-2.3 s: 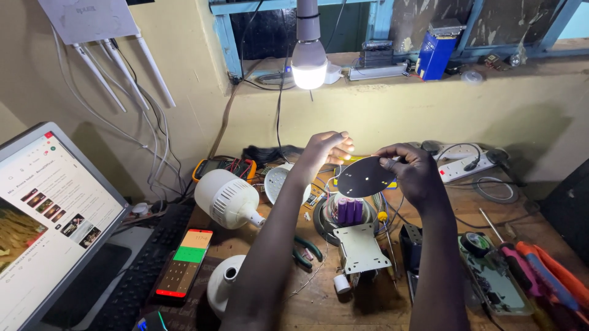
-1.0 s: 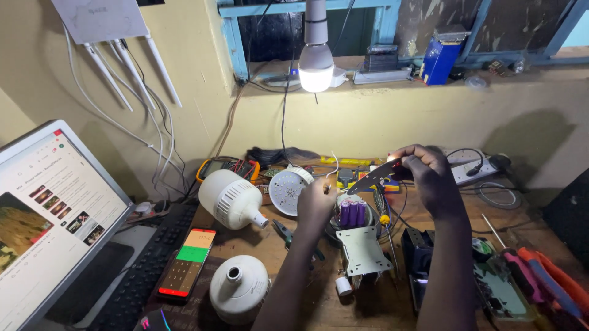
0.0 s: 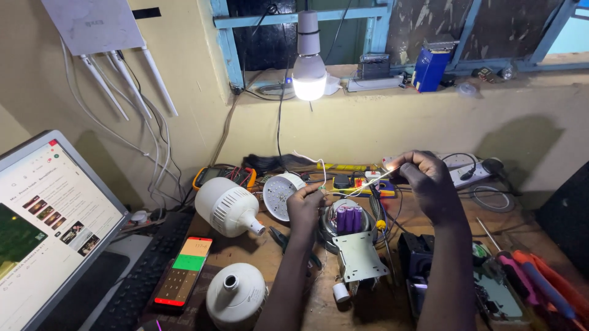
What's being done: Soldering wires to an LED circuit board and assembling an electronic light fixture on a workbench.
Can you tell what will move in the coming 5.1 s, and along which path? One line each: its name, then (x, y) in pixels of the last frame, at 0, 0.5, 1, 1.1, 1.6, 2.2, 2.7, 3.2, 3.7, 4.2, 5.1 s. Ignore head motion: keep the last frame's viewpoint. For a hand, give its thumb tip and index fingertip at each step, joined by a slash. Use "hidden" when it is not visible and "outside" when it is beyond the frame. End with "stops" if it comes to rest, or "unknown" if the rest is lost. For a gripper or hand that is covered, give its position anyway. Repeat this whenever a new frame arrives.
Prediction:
round white LED circuit board: (371, 183) (369, 183) (368, 184) (368, 185) (371, 184) (359, 197) (351, 244) (354, 253) (365, 253) stops
blue soldering iron: hidden hidden hidden hidden hidden hidden (443, 300) (443, 300) (443, 300) (477, 283) (429, 285)
thin white wire: (324, 182) (323, 182) (318, 182) (318, 183) (312, 183) (310, 195) (305, 218) (321, 227) (278, 254) stops
left hand: (327, 192)/(325, 187) (325, 191)/(323, 184) (324, 189)/(320, 185) (323, 188)/(319, 185) (319, 186)/(311, 184) (301, 208)/(295, 201) (298, 218)/(270, 214) (304, 222)/(285, 203) (349, 250)/(356, 241) (353, 247)/(353, 242) (353, 247)/(350, 243)
right hand: (398, 170)/(385, 167) (399, 170)/(388, 168) (394, 170)/(382, 169) (395, 171)/(382, 168) (395, 173)/(384, 171) (384, 199)/(382, 185) (377, 247)/(377, 231) (380, 260)/(376, 231) (458, 294)/(435, 272) (464, 287)/(463, 271) (415, 280)/(421, 272)

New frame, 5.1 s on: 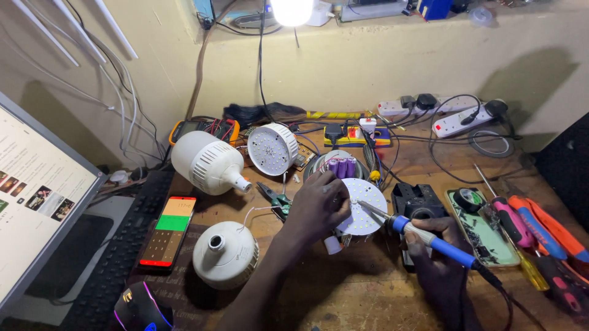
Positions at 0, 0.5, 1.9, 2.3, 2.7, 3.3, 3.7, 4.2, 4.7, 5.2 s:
round white LED circuit board: (359, 207) (359, 207) (359, 207) (359, 207) (359, 207) (356, 209) (340, 200) (338, 203) (333, 205) (334, 209)
blue soldering iron: (425, 238) (435, 240) (420, 248) (472, 243) (501, 259) (431, 255) (438, 264) stops
left hand: (345, 201)/(342, 197) (343, 196)/(338, 194) (340, 212)/(337, 194) (329, 199)/(328, 179) (317, 206)/(328, 176) (331, 197)/(329, 190) (318, 186)/(319, 178) (314, 186)/(317, 183) (306, 189)/(314, 186) (309, 191)/(316, 186)
right hand: (411, 233)/(418, 224) (420, 234)/(427, 227) (405, 244)/(412, 234) (455, 235)/(465, 232) (485, 243)/(485, 246) (436, 230)/(417, 221) (339, 160)/(334, 154) (365, 173)/(369, 168) (384, 187)/(378, 183) (389, 194)/(380, 187)

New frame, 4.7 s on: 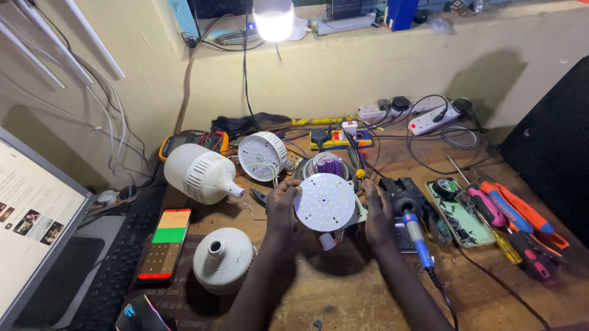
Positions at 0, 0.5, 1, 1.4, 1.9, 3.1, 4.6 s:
round white LED circuit board: (325, 202) (326, 206) (325, 205) (331, 197) (336, 187) (347, 206) (349, 208)
left hand: (299, 190)/(306, 187) (302, 191)/(308, 187) (302, 192)/(308, 187) (307, 185)/(309, 178) (316, 192)/(311, 168) (297, 193)/(304, 186) (272, 200)/(277, 180)
right hand: (370, 183)/(364, 180) (374, 188)/(366, 183) (376, 193)/(366, 188) (358, 197)/(359, 184) (360, 187)/(363, 174) (356, 200)/(360, 179) (360, 201)/(362, 185)

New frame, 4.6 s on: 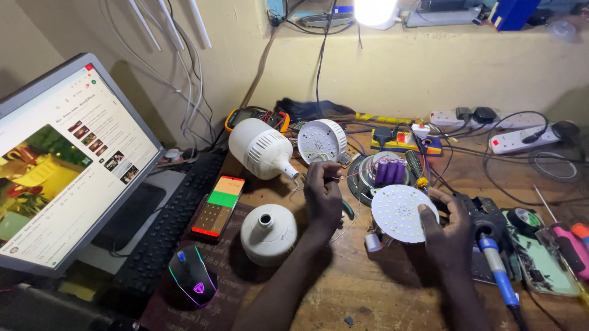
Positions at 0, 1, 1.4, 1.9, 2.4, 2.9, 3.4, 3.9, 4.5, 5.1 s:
blue soldering iron: (497, 267) (497, 267) (497, 267) (497, 267) (497, 267) (493, 265) (580, 242) (450, 198) (441, 198) (448, 198)
small white solder spool: (373, 243) (353, 199) (316, 150) (325, 177) (370, 161) hidden hidden hidden hidden hidden
left hand: (329, 187)/(338, 168) (359, 206)/(353, 198) (317, 149)/(316, 146) (344, 165)/(334, 169) (374, 163)/(389, 156) (387, 153)/(388, 157) stops
right hand: (424, 207)/(429, 192) (421, 212)/(422, 196) (397, 184)/(395, 169) (428, 176)/(428, 158) (511, 252)/(487, 234) (489, 270)/(479, 241) (544, 223)/(556, 212) (425, 183)/(438, 182) (415, 187)/(427, 185) (423, 183)/(434, 183)

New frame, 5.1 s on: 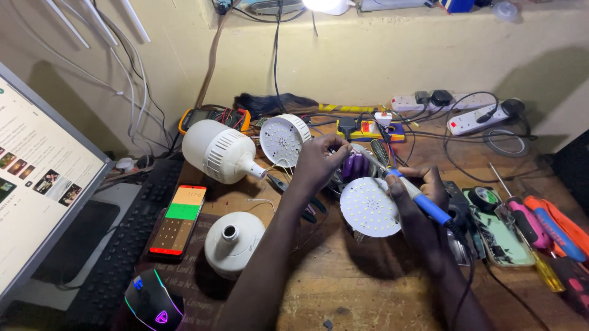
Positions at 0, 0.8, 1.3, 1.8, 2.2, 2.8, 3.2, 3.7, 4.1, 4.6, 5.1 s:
blue soldering iron: (412, 191) (401, 191) (408, 189) (423, 189) (440, 187) (388, 149) (391, 145) (391, 144) (395, 141) (409, 136) (383, 151)
purple battery pack: (356, 165) (356, 165) (356, 165) (356, 165) (356, 165) (356, 163) (359, 162) (360, 158) (359, 154) (362, 148) (355, 157)
left hand: (347, 147)/(348, 149) (349, 147)/(349, 147) (349, 145)/(351, 145) (343, 139)/(344, 139) (320, 152)/(326, 144) (352, 168)/(348, 162) (351, 166)/(351, 158) (349, 166)/(353, 154) (348, 159)/(356, 149) (352, 160)/(360, 133) (350, 158)/(335, 143)
right hand: (387, 178)/(398, 176) (380, 180)/(389, 177) (385, 177)/(394, 174) (399, 171)/(410, 168) (419, 170)/(436, 163) (369, 163)/(388, 129) (366, 160)/(386, 123) (368, 159)/(390, 119) (368, 154)/(389, 115) (383, 139)/(397, 113) (364, 161)/(377, 129)

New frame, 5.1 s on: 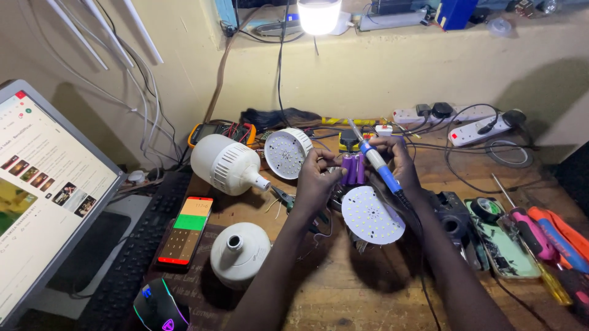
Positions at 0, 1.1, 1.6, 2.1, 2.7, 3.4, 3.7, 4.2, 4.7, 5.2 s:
blue soldering iron: (377, 163) (413, 162) (399, 159) (396, 159) (396, 157) (498, 225) (517, 231) (498, 254) (457, 263) hidden
left hand: (347, 170)/(333, 156) (338, 158)/(343, 147) (339, 155)/(340, 156) (339, 153)/(340, 155) (334, 148)/(336, 150) (308, 172)/(313, 162) (319, 184)/(317, 172) (305, 177)/(304, 169) (320, 199)/(319, 202) (318, 187)/(318, 192)
right hand: (361, 173)/(373, 142) (391, 157)/(397, 147) (376, 159)/(383, 157) (376, 160)/(382, 158) (378, 156)/(384, 154) (469, 213)/(478, 208) (493, 216)/(500, 216) (475, 247)/(482, 241) (474, 200)/(450, 175) (349, 152)/(339, 139)

